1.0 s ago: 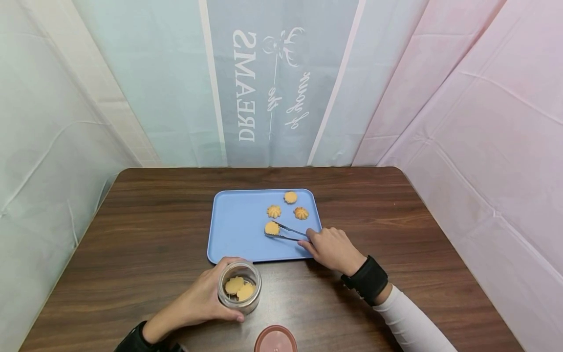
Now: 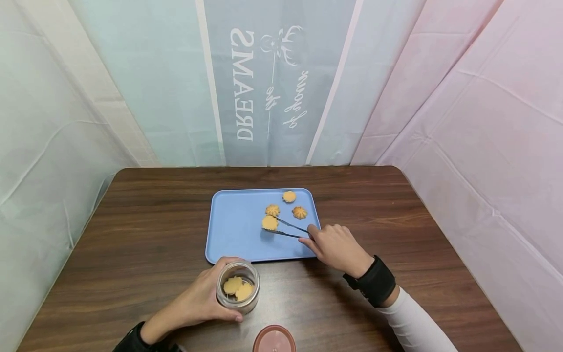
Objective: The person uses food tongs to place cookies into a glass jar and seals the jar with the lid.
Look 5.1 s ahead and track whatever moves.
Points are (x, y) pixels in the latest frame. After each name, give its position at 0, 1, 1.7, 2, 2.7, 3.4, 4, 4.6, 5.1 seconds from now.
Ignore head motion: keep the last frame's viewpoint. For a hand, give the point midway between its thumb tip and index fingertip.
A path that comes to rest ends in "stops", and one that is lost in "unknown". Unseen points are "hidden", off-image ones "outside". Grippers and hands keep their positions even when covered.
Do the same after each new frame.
metal food tongs: (296, 232) (291, 249) (285, 273) (284, 278) (285, 281) (287, 268) (298, 237) (309, 216) (314, 212)
flat round yellow cookie: (269, 223) (255, 240) (242, 270) (241, 276) (240, 280) (241, 292) stops
right hand: (313, 245) (309, 262) (305, 286) (304, 290) (304, 293) (304, 278) (313, 249) (327, 232) (333, 227)

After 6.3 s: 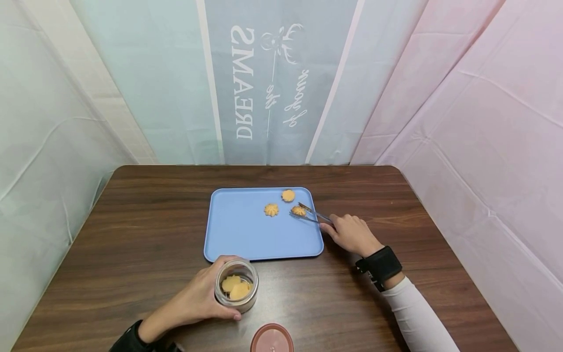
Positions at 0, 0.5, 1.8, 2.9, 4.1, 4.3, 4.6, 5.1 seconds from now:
metal food tongs: (314, 216) (314, 217) (307, 223) (309, 225) (307, 225) (306, 228) (305, 231) (298, 235)
browned swirl cookie: (299, 210) (298, 211) (290, 218) (289, 219) (283, 217) (278, 219) (265, 228) (241, 247)
right hand: (332, 231) (332, 230) (324, 236) (329, 237) (328, 239) (328, 241) (326, 244) (319, 248)

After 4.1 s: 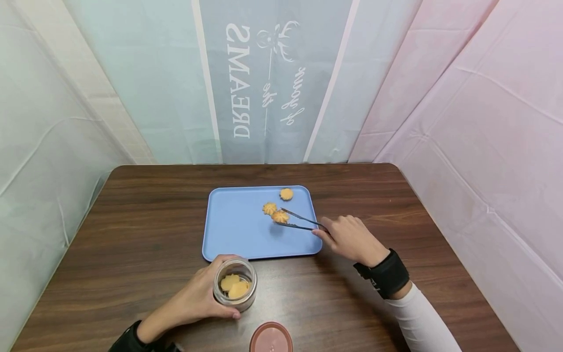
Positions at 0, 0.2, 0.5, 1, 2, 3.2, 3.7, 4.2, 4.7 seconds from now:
metal food tongs: (305, 223) (304, 226) (303, 229) (296, 233) (270, 246) (267, 247) (269, 246) (272, 243) (276, 238)
browned swirl cookie: (281, 216) (276, 218) (262, 226) (239, 246) (239, 246) (239, 247) (241, 243) (243, 240) (244, 233)
right hand: (326, 237) (326, 239) (324, 242) (317, 246) (288, 255) (283, 257) (285, 255) (289, 252) (296, 248)

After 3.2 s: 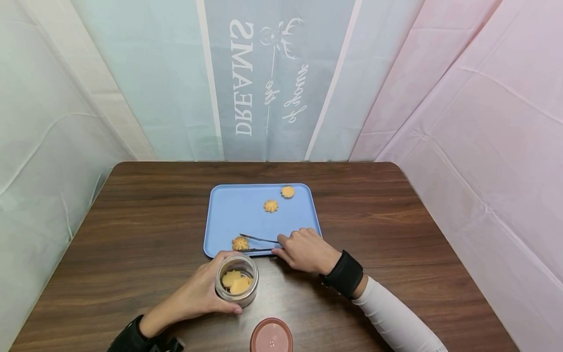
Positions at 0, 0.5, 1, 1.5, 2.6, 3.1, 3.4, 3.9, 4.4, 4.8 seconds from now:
metal food tongs: (268, 244) (270, 243) (273, 240) (278, 235) (279, 272) (282, 255) (287, 240) (297, 221) (300, 213) (299, 211)
browned swirl cookie: (241, 243) (242, 240) (244, 237) (246, 230) (237, 271) (231, 269) stops
right hand: (284, 254) (287, 252) (291, 249) (298, 245) (300, 282) (301, 264) (302, 249) (311, 230) (314, 222) (313, 219)

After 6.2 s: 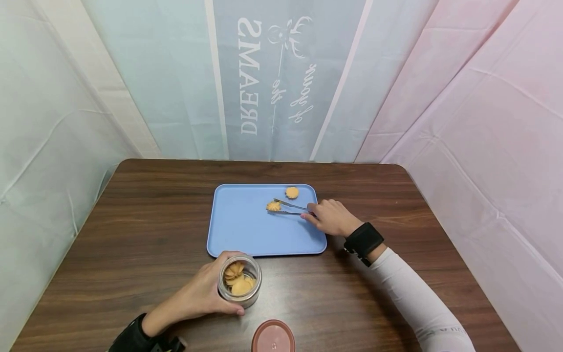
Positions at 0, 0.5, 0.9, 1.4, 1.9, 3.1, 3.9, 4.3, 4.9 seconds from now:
metal food tongs: (298, 210) (298, 211) (299, 212) (299, 212) (297, 215) (286, 240) (279, 264) (284, 250) (296, 221)
yellow swirl cookie: (274, 206) (275, 207) (274, 208) (272, 207) (267, 211) (247, 240) (232, 279) stops
right hand: (313, 219) (313, 220) (314, 220) (315, 222) (313, 225) (309, 250) (300, 272) (302, 259) (312, 230)

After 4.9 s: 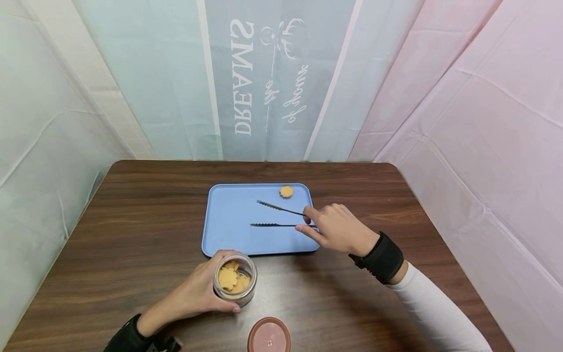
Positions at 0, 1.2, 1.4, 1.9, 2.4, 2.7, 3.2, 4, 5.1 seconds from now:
metal food tongs: (291, 219) (307, 199) (308, 199) (308, 199) (307, 200) (307, 201) (308, 201) (306, 201) (299, 216)
flat round yellow cookie: (286, 192) (286, 192) (286, 192) (286, 192) (286, 191) (286, 191) (287, 191) (283, 193) (269, 208)
right hand: (307, 228) (322, 211) (324, 210) (323, 210) (322, 210) (321, 210) (321, 210) (322, 213) (317, 228)

